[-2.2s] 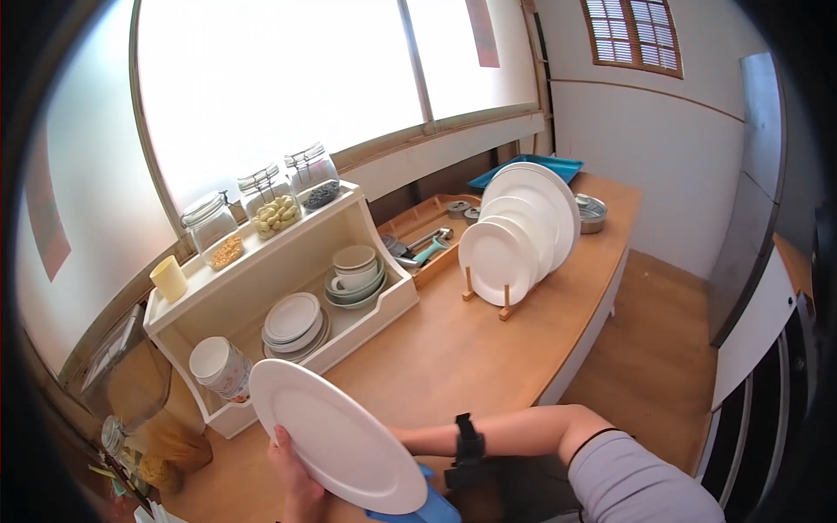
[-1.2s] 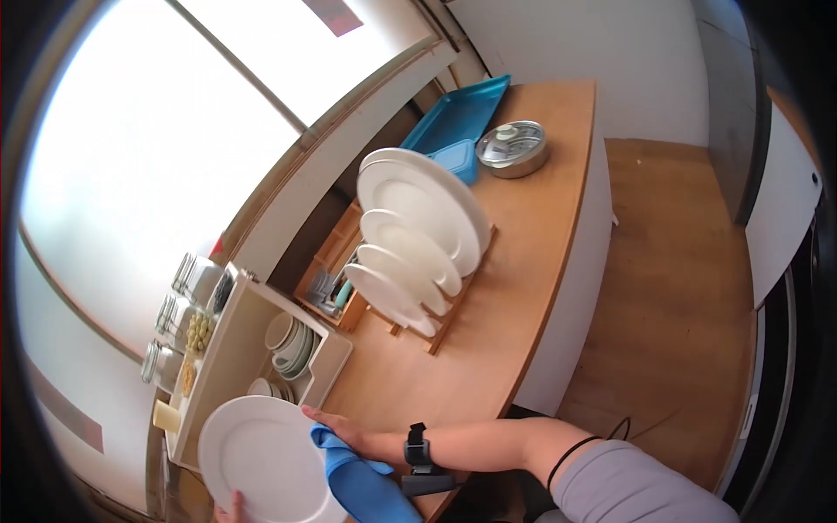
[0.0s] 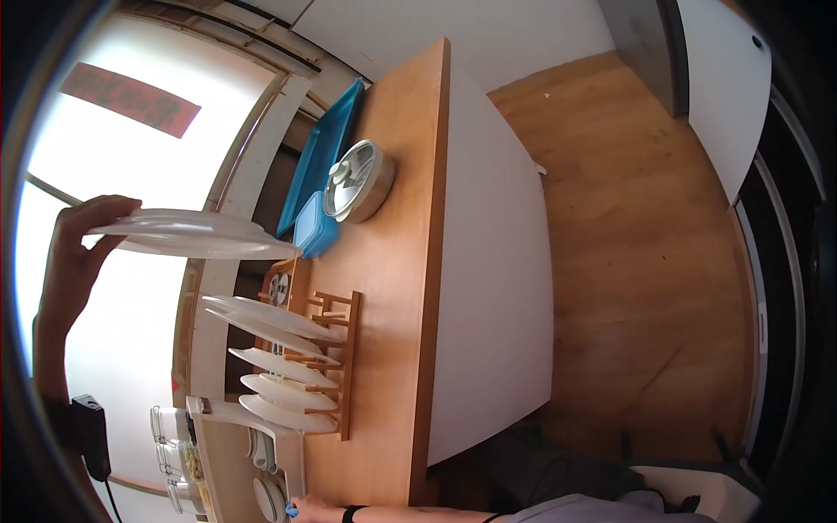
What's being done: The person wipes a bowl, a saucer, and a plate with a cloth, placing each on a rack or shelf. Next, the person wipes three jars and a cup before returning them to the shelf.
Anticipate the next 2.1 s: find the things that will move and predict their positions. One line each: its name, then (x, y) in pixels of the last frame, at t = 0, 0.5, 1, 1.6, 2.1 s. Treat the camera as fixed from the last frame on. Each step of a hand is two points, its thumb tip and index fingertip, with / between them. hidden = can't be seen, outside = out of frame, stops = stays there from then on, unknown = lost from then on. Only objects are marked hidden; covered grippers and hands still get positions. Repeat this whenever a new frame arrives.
large white plate: (194, 234) (249, 287) (276, 290) (273, 290) (218, 333)
blue cloth: (292, 510) hidden hidden (294, 511) outside
left hand: (116, 233)/(123, 206) (190, 275)/(198, 261) (227, 282)/(233, 268) (224, 281)/(238, 260) (200, 458)/(192, 440)

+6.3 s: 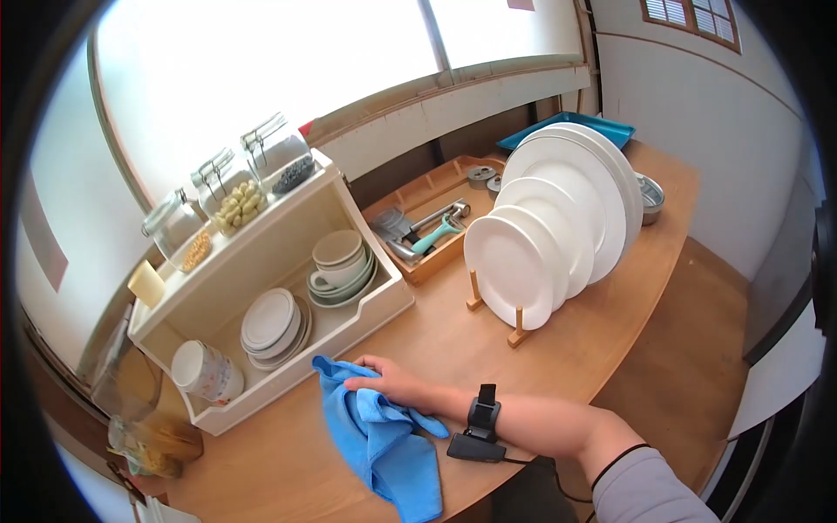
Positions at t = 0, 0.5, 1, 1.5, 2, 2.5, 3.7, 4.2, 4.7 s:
blue cloth: hidden (379, 438) (377, 431) (376, 428) (375, 477) (367, 461) (391, 442) (393, 447) (409, 450)
glass jar of black beans: (279, 156) (279, 156) (282, 158) (274, 203) (309, 438) (324, 404) (334, 413) (298, 401) (345, 428)

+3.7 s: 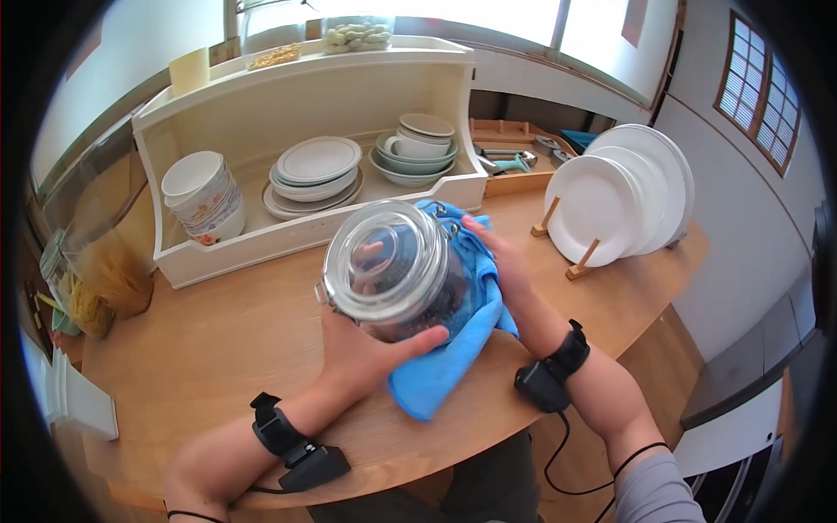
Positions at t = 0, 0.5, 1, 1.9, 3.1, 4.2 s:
blue cloth: (464, 327) (449, 342) (482, 343) (399, 288) (443, 206) (456, 297)
glass jar of black beans: (399, 275) (351, 247) (414, 295) (380, 301) (421, 288) (399, 271)
left hand: (440, 331)/(384, 256) (402, 301)/(327, 223) (436, 359)/(377, 252) (423, 347)/(371, 250) (422, 350)/(375, 251) (437, 341)/(371, 242)
right hand: (470, 217)/(443, 221) (437, 247)/(419, 257) (454, 234)/(440, 235) (398, 340)/(354, 208) (459, 179)/(436, 190) (453, 213)/(420, 213)

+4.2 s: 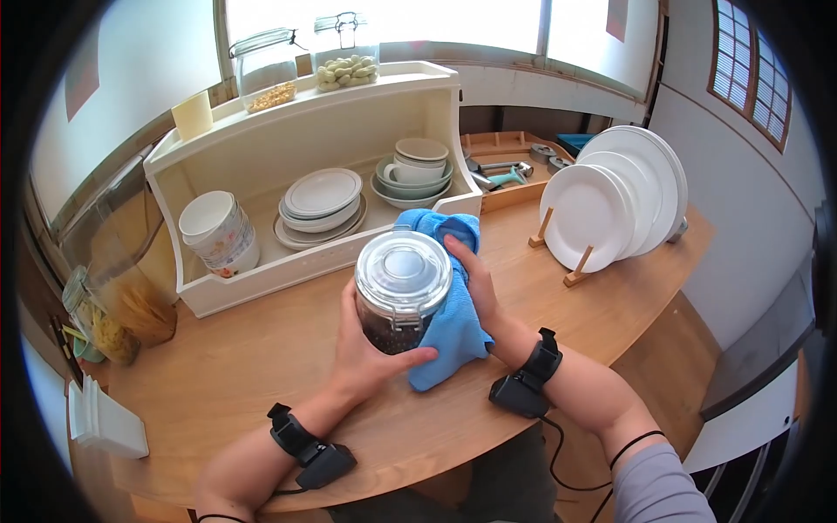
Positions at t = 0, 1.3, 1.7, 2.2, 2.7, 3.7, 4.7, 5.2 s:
blue cloth: (452, 314) (441, 334) (422, 343) (403, 356) (412, 358) (418, 360) (412, 361) (419, 358)
glass jar of black beans: (400, 294) (375, 305) (277, 246) (400, 22) (438, 36) (407, 48) stops
glass jar of peanuts: (345, 54) (345, 54) (345, 54) (345, 54) (345, 54) (345, 54) (346, 50) (357, 27)
left hand: (435, 355)/(373, 270) (415, 364)/(353, 290) (306, 281)/(254, 236) (421, 6)/(360, 10) (468, 34)/(408, 13) (452, 109)/(428, 70) (383, 32)/(328, 32) (387, 6)/(329, 9)
right hand: (444, 238)/(415, 240) (424, 257)/(400, 269) (405, 292)/(380, 282) (385, 313)/(370, 290) (392, 306)/(377, 291) (394, 309)/(377, 292) (391, 309)/(377, 292) (395, 302)/(382, 286)

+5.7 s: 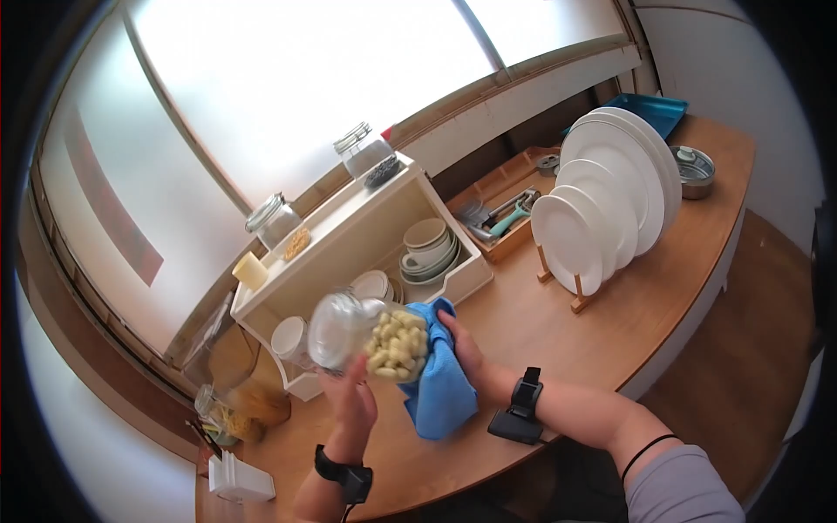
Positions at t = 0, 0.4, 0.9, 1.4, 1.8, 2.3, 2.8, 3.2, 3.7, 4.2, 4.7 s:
blue cloth: (438, 377) (444, 399) (437, 400) (404, 377) (458, 436) (432, 406) (450, 414) (447, 392) (466, 406) (448, 338) (419, 336)
glass jar of peanuts: (370, 339) (383, 390) (376, 387) (372, 390) (367, 405) (359, 381) (377, 402) (374, 394) (401, 419) (376, 392) (388, 388)
left hand: (362, 355)/(329, 330) (408, 423)/(343, 364) (405, 418)/(341, 372) (365, 392)/(342, 367) (361, 451)/(312, 373) (390, 407)/(310, 379) (397, 440)/(331, 378) (385, 432)/(328, 372) (387, 461)/(358, 375) (386, 409)/(343, 360) (400, 423)/(358, 369)
right hand: (433, 316)/(404, 330) (410, 343)/(396, 360) (408, 351)/(401, 352) (396, 386)/(383, 355) (405, 362)/(388, 375) (411, 349)/(395, 361) (408, 347)/(394, 363) (414, 342)/(411, 338) (399, 373)/(390, 385) (459, 282)/(441, 289) (419, 304)/(411, 297)

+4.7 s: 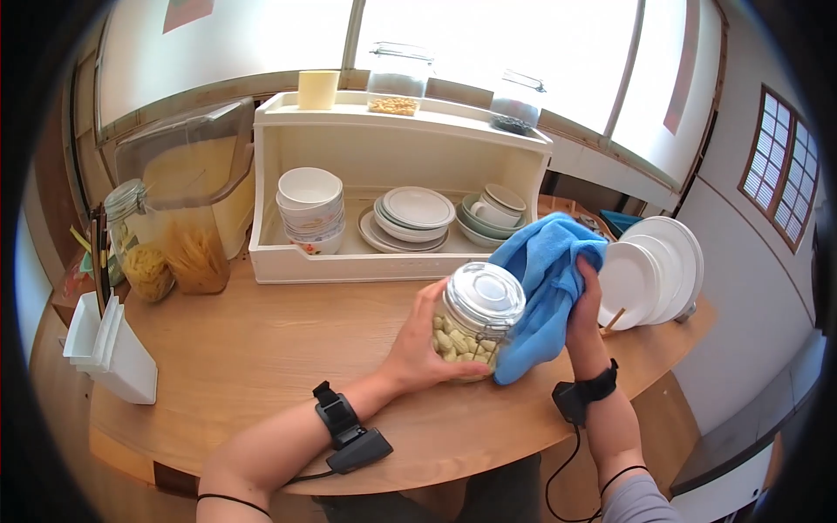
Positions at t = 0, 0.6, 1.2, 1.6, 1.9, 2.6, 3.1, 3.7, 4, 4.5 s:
blue cloth: (543, 281) (496, 284) (528, 313) (516, 294) (522, 325) (537, 323) (518, 327) (491, 342) (485, 350) (493, 351)
glass jar of peanuts: (475, 319) (470, 324) (479, 322) (485, 329) (487, 326) (500, 324) (480, 320) (474, 317) (440, 288) (513, 79)
left hand: (483, 368)/(451, 279) (479, 369)/(448, 284) (479, 371)/(457, 285) (482, 378)/(464, 286) (472, 369)/(458, 282) (490, 371)/(463, 305) (495, 375)/(464, 305) (489, 371)/(456, 301) (458, 334)/(409, 266) (533, 107)/(475, 67)
right hand: (582, 254)/(560, 242) (491, 278)/(482, 256) (546, 307)/(540, 283) (502, 264)/(478, 275) (504, 284)/(489, 287) (529, 265)/(505, 273) (532, 268)/(520, 274) (489, 282)/(481, 295) (486, 296)/(482, 300) (491, 301)/(486, 304)

